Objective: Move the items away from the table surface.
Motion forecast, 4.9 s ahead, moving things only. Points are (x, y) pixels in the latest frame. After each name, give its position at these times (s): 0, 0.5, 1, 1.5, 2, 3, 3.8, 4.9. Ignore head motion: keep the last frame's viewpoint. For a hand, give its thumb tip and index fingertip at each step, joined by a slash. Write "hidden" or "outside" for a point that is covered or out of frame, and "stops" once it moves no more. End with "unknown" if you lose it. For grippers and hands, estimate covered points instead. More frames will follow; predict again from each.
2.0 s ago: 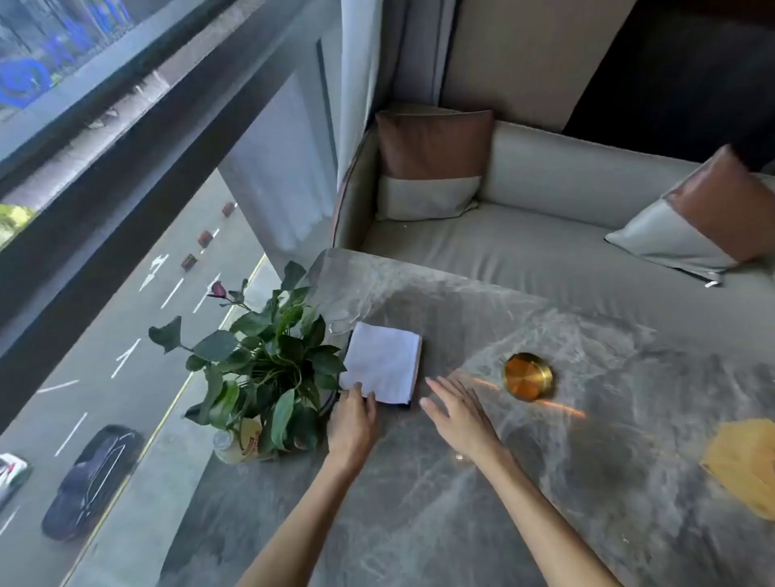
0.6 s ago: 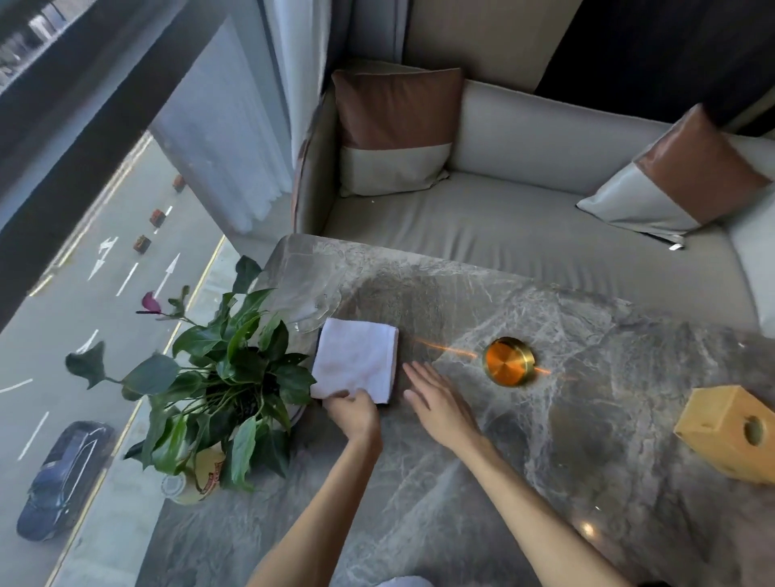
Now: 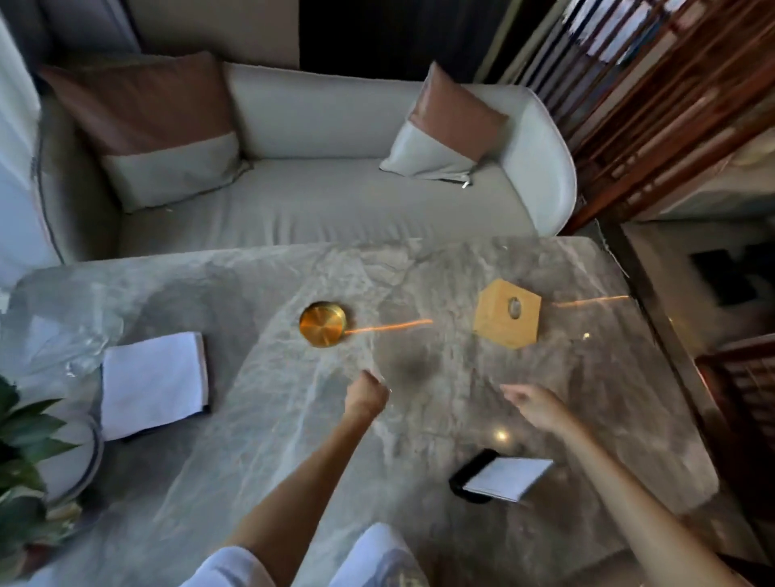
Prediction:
QR code sign with black base: (496, 477) (502, 477) (673, 388) (639, 272) (607, 271) stops
yellow tissue box: (507, 313) (507, 313) (507, 313) (507, 313) (507, 313) (508, 313) (634, 361) (636, 374)
left hand: (374, 392)/(381, 393) (483, 479)/(486, 485) (646, 387)/(644, 376) (615, 293)/(605, 293) (604, 291)/(583, 293) (504, 305)/(483, 299) (644, 369)/(636, 371) (454, 333)/(453, 335)
right hand: (513, 399)/(503, 389) (523, 470)/(515, 467) (717, 360)/(707, 364) (668, 258)/(667, 272) (631, 262)/(621, 263) (545, 308)/(540, 302) (663, 359)/(659, 347) (545, 314)/(539, 314)

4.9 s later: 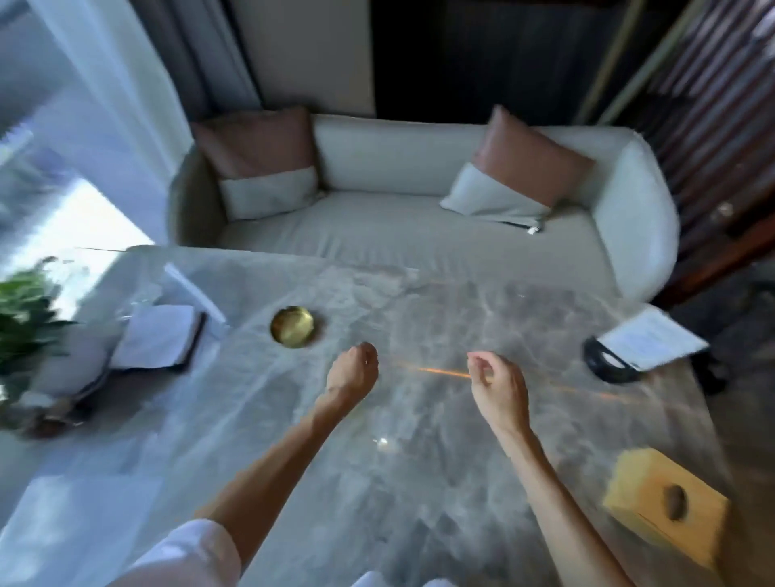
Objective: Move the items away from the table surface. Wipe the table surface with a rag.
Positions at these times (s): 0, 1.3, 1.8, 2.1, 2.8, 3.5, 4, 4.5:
round gold ashtray: (293, 326) (350, 365) (584, 557) outside outside hidden hidden hidden
left hand: (367, 356)/(374, 361) (317, 372)/(323, 357) (558, 550)/(566, 538) outside outside/(592, 581) (176, 423)/(181, 428) (81, 375)/(96, 384) (120, 359)/(129, 366)
right hand: (474, 363)/(469, 362) (368, 370)/(370, 360) (618, 573)/(619, 567) outside outside (255, 443)/(277, 402) (133, 375)/(154, 342) (139, 360)/(155, 339)

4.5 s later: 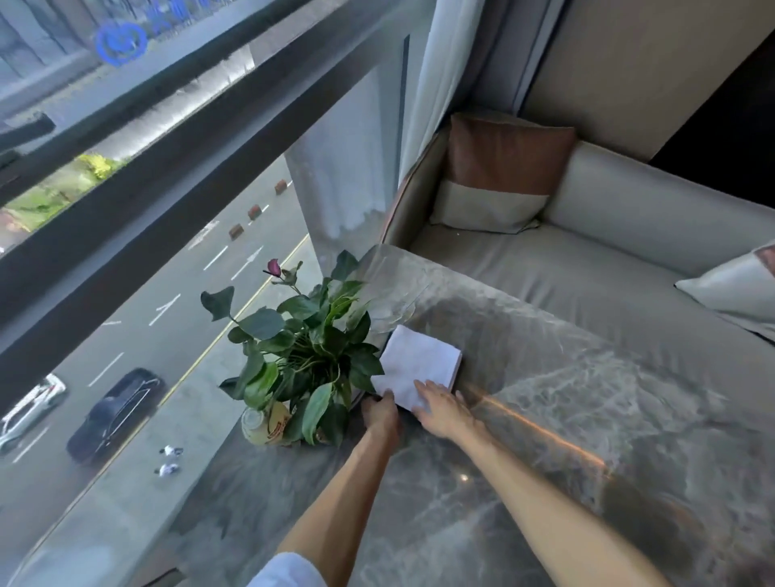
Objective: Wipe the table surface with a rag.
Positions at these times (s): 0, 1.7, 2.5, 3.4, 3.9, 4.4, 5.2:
white folded rag: (418, 363) outside (773, 488) (602, 476) outside outside (624, 410)
left hand: (393, 397)/(387, 400) outside (491, 513)/(465, 477) (486, 507)/(467, 475) (487, 509)/(470, 476) (488, 511)/(470, 475) (485, 513)/(463, 477)
right hand: (413, 406)/(418, 378) outside outside (625, 514)/(600, 487) outside/(654, 581) outside (593, 401)/(621, 387)

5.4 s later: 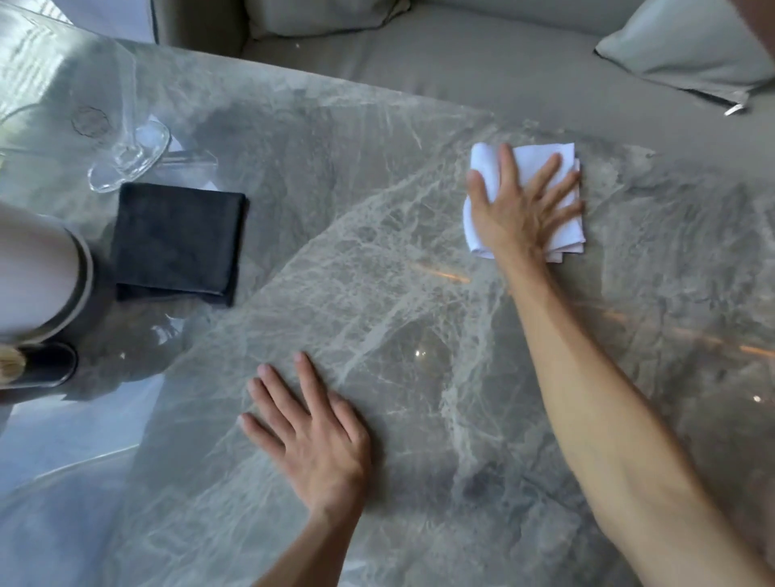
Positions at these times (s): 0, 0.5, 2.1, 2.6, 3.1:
white folded rag: (524, 201) (474, 559) hidden hidden (563, 248)
right hand: (473, 182)/(504, 158) outside/(413, 535) unknown

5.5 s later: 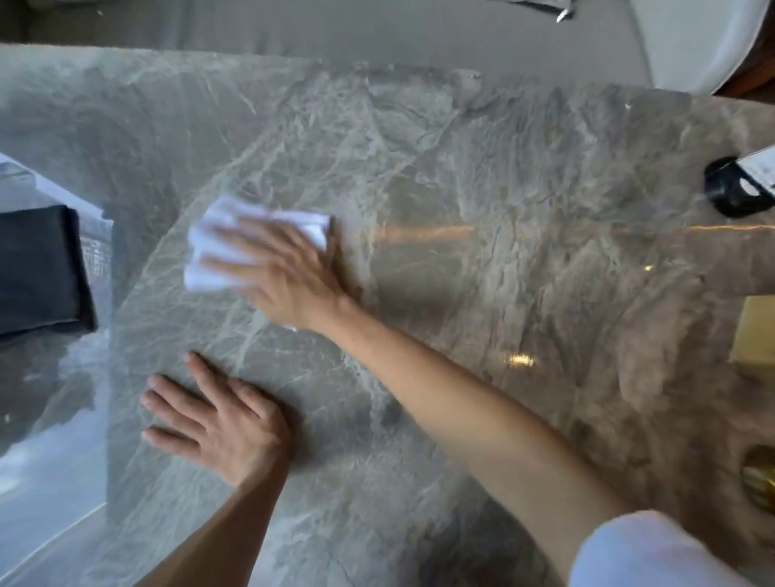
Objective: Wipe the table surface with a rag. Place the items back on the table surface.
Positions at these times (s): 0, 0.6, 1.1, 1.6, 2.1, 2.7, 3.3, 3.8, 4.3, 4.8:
white folded rag: (257, 252) (453, 317) (554, 423) (580, 569) outside outside outside outside outside outside
left hand: (234, 386)/(186, 361) (227, 387)/(185, 364) (218, 389)/(179, 367) (223, 383)/(189, 361) outside outside outside outside outside outside
right hand: (265, 271)/(244, 257) (438, 334)/(420, 318) (524, 416)/(537, 382) (561, 560)/(577, 536) outside outside (127, 520)/(121, 521) outside (20, 332)/(10, 320) (12, 316)/outside

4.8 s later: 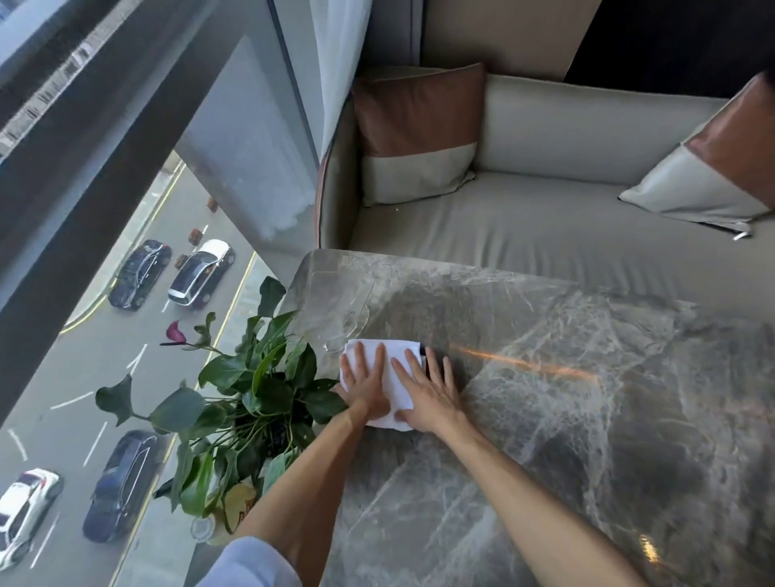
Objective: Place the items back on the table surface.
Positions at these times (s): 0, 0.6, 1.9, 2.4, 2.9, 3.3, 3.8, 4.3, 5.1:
left hand: (390, 403)/(380, 345) (450, 525)/(433, 453) outside outside outside outside outside outside outside
right hand: (395, 412)/(398, 356) (506, 520)/(527, 457) outside outside outside outside outside outside outside

